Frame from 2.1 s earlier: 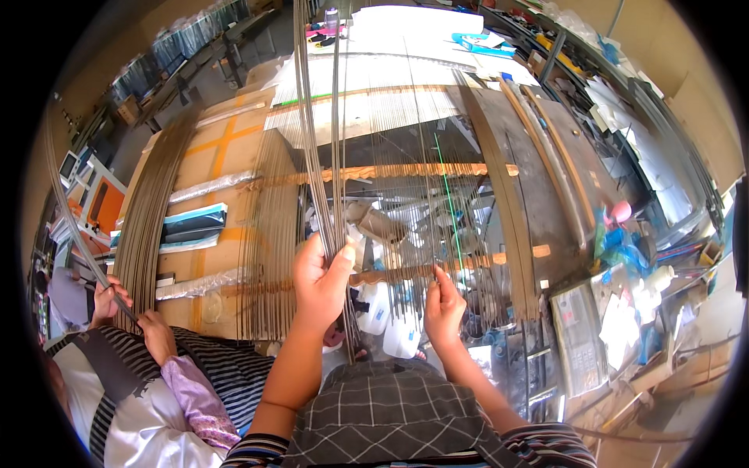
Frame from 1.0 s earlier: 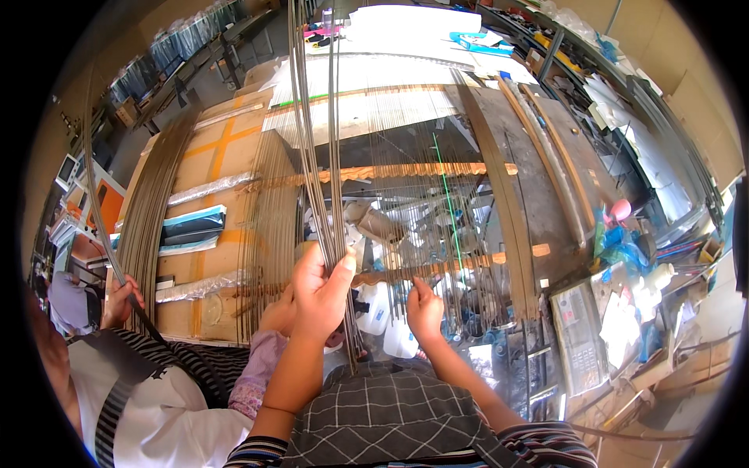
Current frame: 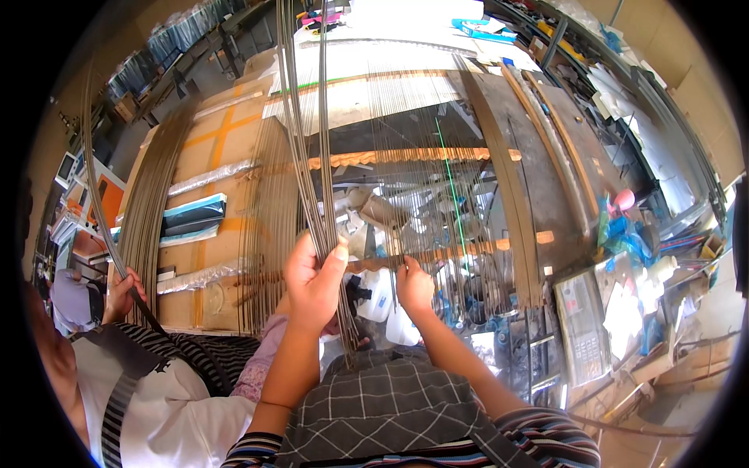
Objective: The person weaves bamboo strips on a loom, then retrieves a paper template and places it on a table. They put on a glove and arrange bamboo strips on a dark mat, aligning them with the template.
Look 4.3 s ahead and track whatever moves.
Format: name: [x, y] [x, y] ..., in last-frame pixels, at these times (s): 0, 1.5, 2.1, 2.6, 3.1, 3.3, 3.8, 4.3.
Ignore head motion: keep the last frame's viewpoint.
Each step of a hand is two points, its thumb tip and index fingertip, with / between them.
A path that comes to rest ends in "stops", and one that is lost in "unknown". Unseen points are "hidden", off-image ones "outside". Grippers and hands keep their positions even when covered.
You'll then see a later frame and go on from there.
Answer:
bundle of thin bamboo strips: [311, 192] [308, 194] [315, 194] [359, 183] [331, 175] [316, 177] [308, 183] [303, 187]
single thin bamboo strip: hidden hidden hidden [371, 156] [414, 154] [413, 158] [405, 159] [401, 160]
left hand: [341, 251]/[341, 238] [338, 249]/[339, 244] [347, 254]/[348, 247] [381, 253]/[381, 249] [358, 240]/[359, 237] [347, 235]/[349, 232] [339, 249]/[340, 247] [336, 251]/[337, 250]
right hand: [404, 266]/[407, 260] [404, 271]/[410, 275] [401, 272]/[410, 274] [384, 291]/[380, 292] [424, 274]/[428, 261] [423, 274]/[427, 262] [415, 274]/[418, 265] [411, 273]/[414, 266]

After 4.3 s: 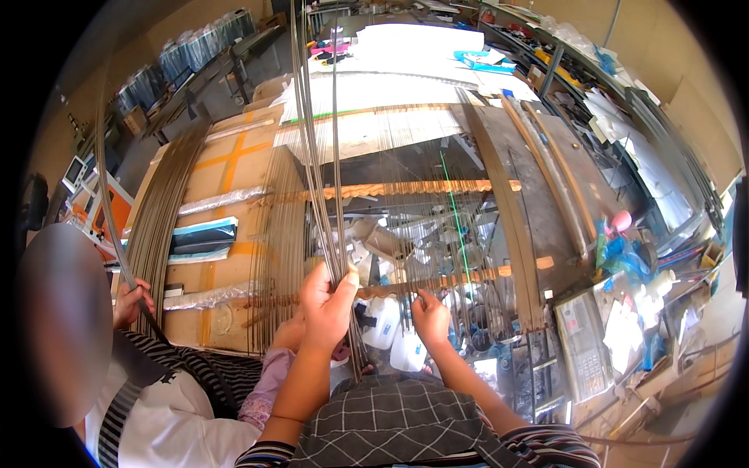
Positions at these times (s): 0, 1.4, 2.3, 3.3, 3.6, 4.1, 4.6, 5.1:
bundle of thin bamboo strips: [324, 215] [331, 219] [346, 215] [353, 205] [339, 209] [328, 212] stops
single thin bamboo strip: [408, 192] [405, 197] [385, 201] hidden hidden hidden hidden hidden
single thin bamboo strip: hidden hidden hidden [421, 192] [409, 194] [401, 195] stops
left hand: [353, 275]/[354, 275] [358, 277]/[358, 276] [375, 282]/[375, 278] [377, 264]/[377, 266] [367, 269]/[367, 269] [358, 271]/[358, 271] stops

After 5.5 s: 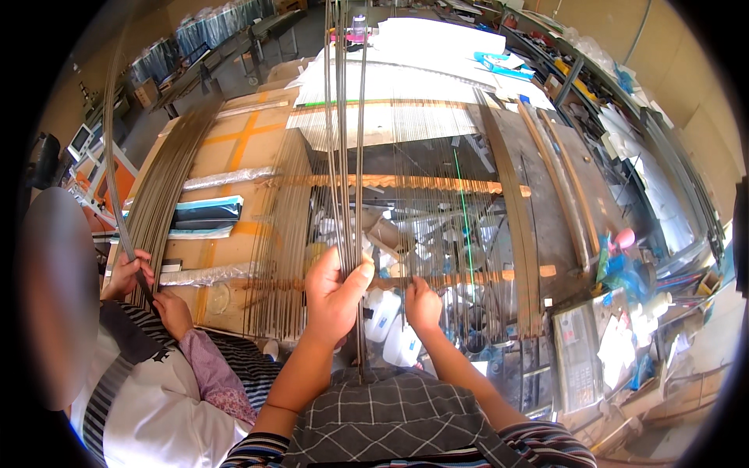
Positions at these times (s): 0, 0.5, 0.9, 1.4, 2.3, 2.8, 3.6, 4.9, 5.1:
bundle of thin bamboo strips: [345, 204] [342, 208] [340, 211] [338, 214] [337, 215] [334, 214] [333, 213] [324, 215] [324, 216]
left hand: [368, 267]/[369, 266] [366, 270]/[366, 269] [364, 272]/[364, 272] [362, 276]/[361, 275] [362, 277]/[360, 276] [360, 277]/[359, 275] [358, 277]/[358, 277] [352, 280]/[350, 278] [351, 279]/[350, 277]
right hand: [412, 286]/[414, 280] [408, 291]/[411, 285] [405, 292]/[410, 290] [403, 292]/[409, 296] [401, 292]/[407, 296] [402, 291]/[409, 296] [408, 280]/[411, 283] [403, 286]/[409, 289] [403, 286]/[410, 290]

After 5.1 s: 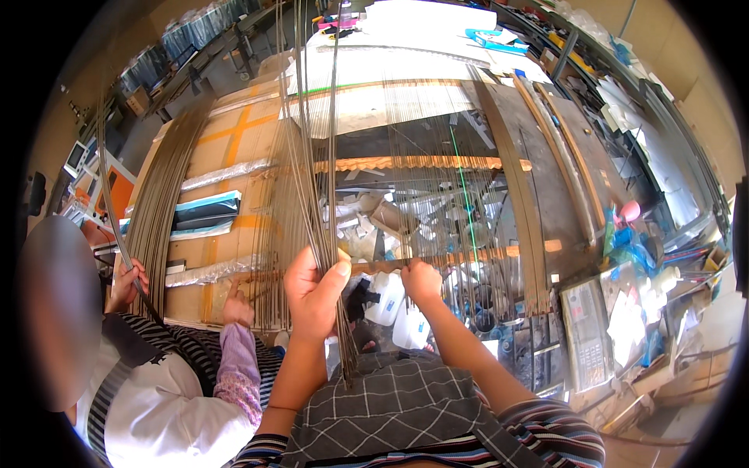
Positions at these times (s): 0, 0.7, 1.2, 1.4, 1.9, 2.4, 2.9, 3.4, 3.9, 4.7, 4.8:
bundle of thin bamboo strips: [314, 201] [324, 192] [346, 185] [354, 185] [336, 180] [334, 177] [337, 186] [351, 192] [406, 193] [381, 195] [382, 198]
single thin bamboo strip: hidden hidden [360, 174] [365, 173] [399, 161] [408, 163] [396, 167] [394, 168] hidden hidden hidden
left hand: [346, 263]/[344, 261] [353, 253]/[353, 248] [367, 247]/[371, 244] [377, 245]/[379, 242] [360, 237]/[363, 237] [358, 234]/[361, 230] [359, 250]/[361, 247] [373, 258]/[374, 255] [428, 256]/[427, 255] [404, 254]/[404, 255] [404, 257]/[403, 259]
right hand: [406, 268]/[413, 271] [375, 285]/[375, 287] [390, 284]/[387, 281] [389, 282]/[387, 280] [419, 267]/[419, 264] [426, 264]/[427, 258] [409, 262]/[411, 261] [394, 267]/[403, 271] [436, 291]/[431, 289] [424, 292]/[429, 288] [421, 293]/[426, 288]

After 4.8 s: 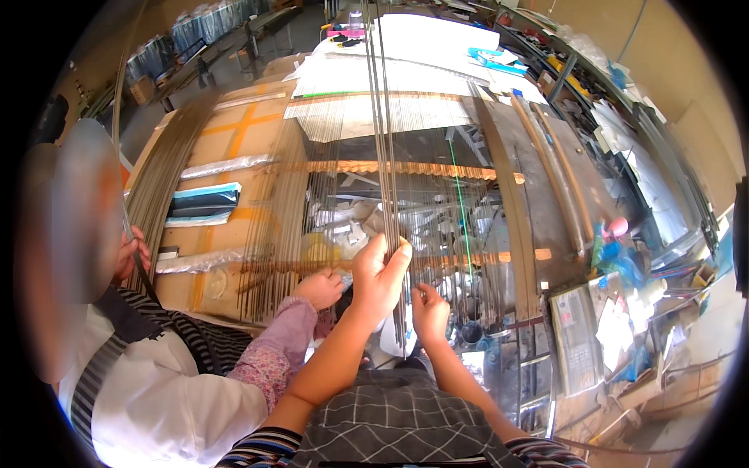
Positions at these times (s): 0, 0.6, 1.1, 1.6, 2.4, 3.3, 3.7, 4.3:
bundle of thin bamboo strips: [389, 190] [366, 197] [359, 195] [352, 199] [362, 199] [432, 170] [437, 162] [382, 194]
single thin bamboo strip: [412, 190] [407, 183] [400, 179] [395, 176] [398, 176] hidden hidden hidden
left hand: [406, 247]/[405, 249] [390, 255]/[392, 257] [382, 252]/[383, 254] [373, 258]/[374, 260] [379, 257]/[378, 260] [433, 265]/[433, 263] [430, 275]/[432, 268] [384, 282]/[384, 284]
right hand: [415, 292]/[419, 288] [411, 281]/[414, 277] [404, 274]/[407, 272] [397, 268]/[402, 270] [394, 270]/[402, 274] [428, 301]/[419, 303] [429, 302]/[416, 303] [420, 304]/[414, 304]

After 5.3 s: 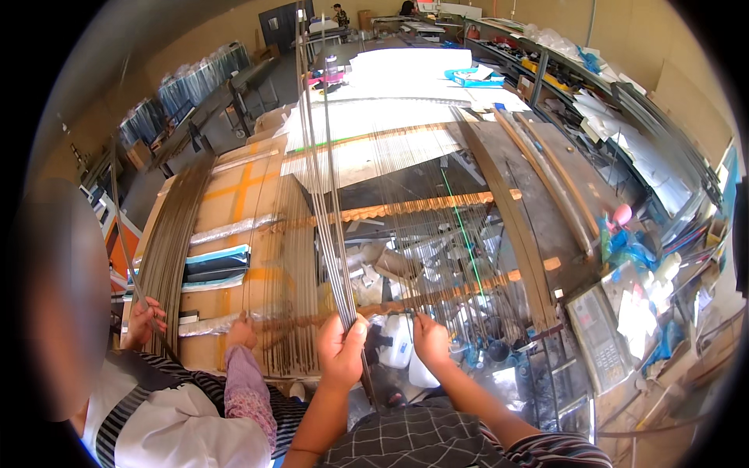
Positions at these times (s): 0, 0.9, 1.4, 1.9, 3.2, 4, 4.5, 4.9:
bundle of thin bamboo strips: [331, 255] [318, 260] [320, 267] [320, 268] [366, 248] [304, 252] [308, 256] [310, 260]
single thin bamboo strip: hidden hidden hidden hidden [369, 228] [418, 210] [408, 212] [401, 213]
left hand: [359, 324]/[363, 328] [348, 330]/[352, 336] [349, 332]/[353, 338] [349, 331]/[353, 338] [389, 317]/[391, 313] [335, 304]/[342, 306] [342, 311]/[347, 314] [344, 316]/[349, 319]
right hand: [417, 320]/[417, 317] [410, 305]/[413, 307] [407, 300]/[412, 300] [405, 301]/[415, 301] [395, 346]/[392, 349] [441, 316]/[444, 305] [428, 307]/[431, 300] [424, 310]/[426, 303]

